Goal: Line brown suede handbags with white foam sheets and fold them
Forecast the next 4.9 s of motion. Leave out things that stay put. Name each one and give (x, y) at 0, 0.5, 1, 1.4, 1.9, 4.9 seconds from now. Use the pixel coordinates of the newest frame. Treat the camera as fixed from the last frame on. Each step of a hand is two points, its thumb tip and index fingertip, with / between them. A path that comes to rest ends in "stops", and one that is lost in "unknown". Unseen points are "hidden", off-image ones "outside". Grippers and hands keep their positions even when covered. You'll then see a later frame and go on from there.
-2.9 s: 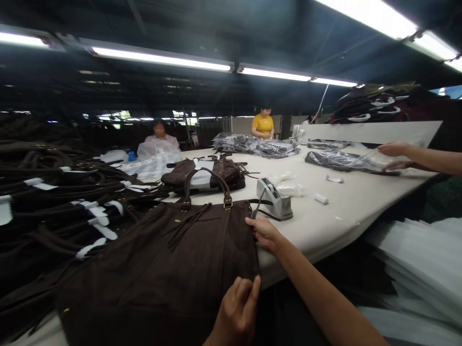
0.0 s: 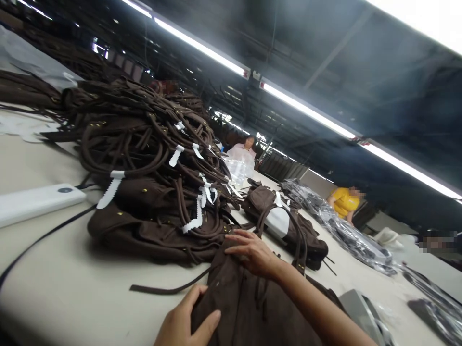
brown suede handbag: (260, 308) (274, 308) (269, 313) (270, 309) (269, 328) (269, 326)
left hand: (215, 307)/(214, 298) (207, 298)/(221, 298) (212, 290)/(216, 328) (253, 321)/(243, 327) (245, 291)/(242, 305) unknown
right hand: (244, 260)/(226, 254) (267, 265)/(246, 267) (243, 261)/(249, 266) (254, 255)/(264, 264) (258, 292)/(240, 301) (253, 257)/(243, 260)

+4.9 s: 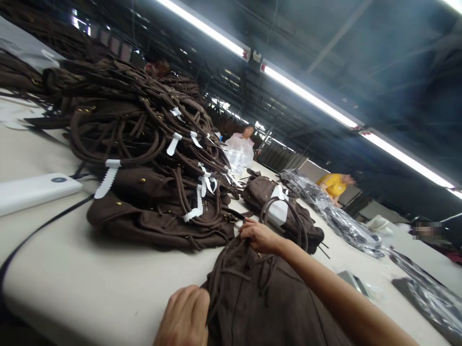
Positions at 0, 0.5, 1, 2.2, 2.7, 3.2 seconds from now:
brown suede handbag: (267, 303) (268, 300) (278, 307) (266, 305) (270, 318) (281, 316)
right hand: (253, 243)/(243, 246) (251, 247)/(237, 250) (255, 254)/(240, 255) (239, 253)/(232, 251) (239, 255)/(232, 254) (264, 235)/(259, 231)

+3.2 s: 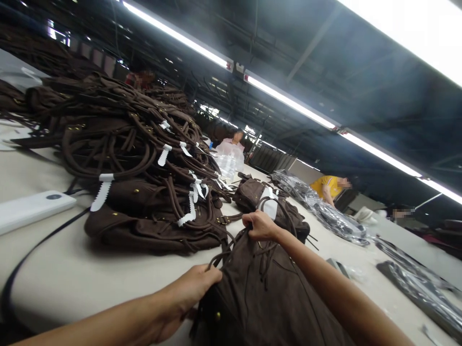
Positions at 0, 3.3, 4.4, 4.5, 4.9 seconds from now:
brown suede handbag: (267, 298) (274, 295) (261, 312) stops
right hand: (253, 232)/(248, 229) (342, 327)/(343, 320) (341, 314)/(330, 309) (344, 315)/(333, 312) (336, 343)/(333, 335)

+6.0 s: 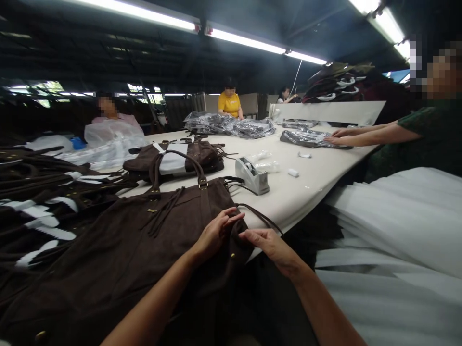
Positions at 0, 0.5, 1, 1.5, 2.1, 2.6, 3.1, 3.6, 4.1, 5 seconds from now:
brown suede handbag: (141, 255) (145, 251) (158, 246) (159, 246) (160, 243) (163, 248) (162, 242) (166, 242) (167, 237) (179, 222)
left hand: (228, 214)/(236, 209) (231, 214)/(240, 210) (191, 265)/(193, 243) (130, 325)/(131, 274) (127, 283)/(140, 277) (144, 300)/(145, 279) (140, 271)/(126, 275) (142, 266)/(128, 273) (127, 295)/(124, 272) (126, 262)/(122, 250)
right hand: (244, 230)/(237, 236) (248, 239)/(243, 242) (237, 263)/(230, 244) (236, 233)/(246, 224) (237, 249)/(223, 226) (229, 265)/(228, 246) (223, 258)/(231, 234) (227, 266)/(236, 239) (228, 233)/(237, 223) (213, 223)/(209, 215)

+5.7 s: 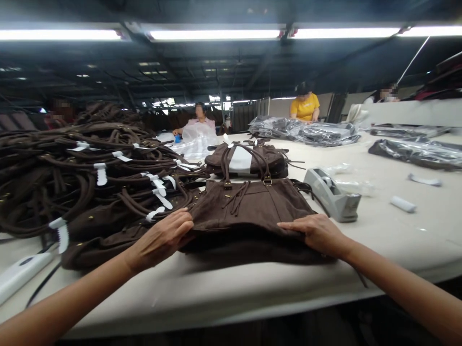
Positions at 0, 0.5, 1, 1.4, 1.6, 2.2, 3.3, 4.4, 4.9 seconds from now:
brown suede handbag: (249, 221) (245, 222) (234, 226) (240, 229) (243, 231) (239, 230) (231, 232) (247, 230) (240, 242)
left hand: (193, 234)/(194, 235) (185, 250)/(185, 246) (172, 252)/(186, 253) (175, 253)/(191, 248) (166, 254)/(189, 250) (193, 273)/(201, 242) (197, 275)/(234, 248) unknown
right hand: (306, 231)/(279, 225) (294, 238)/(286, 234) (302, 240)/(277, 233) (307, 252)/(294, 237) (319, 261)/(310, 259) (320, 289)/(308, 261) (291, 289)/(283, 234) (314, 254)/(312, 230) (305, 240)/(307, 234)

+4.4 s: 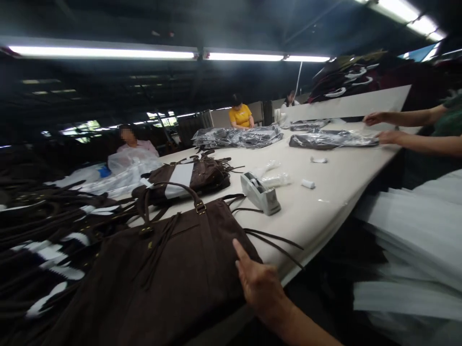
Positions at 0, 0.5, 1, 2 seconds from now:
brown suede handbag: (166, 274) (168, 288) (169, 289) (154, 290)
right hand: (241, 264)/(238, 240) (236, 251)/(240, 243) (235, 262)/(230, 239) (182, 321)/(170, 287)

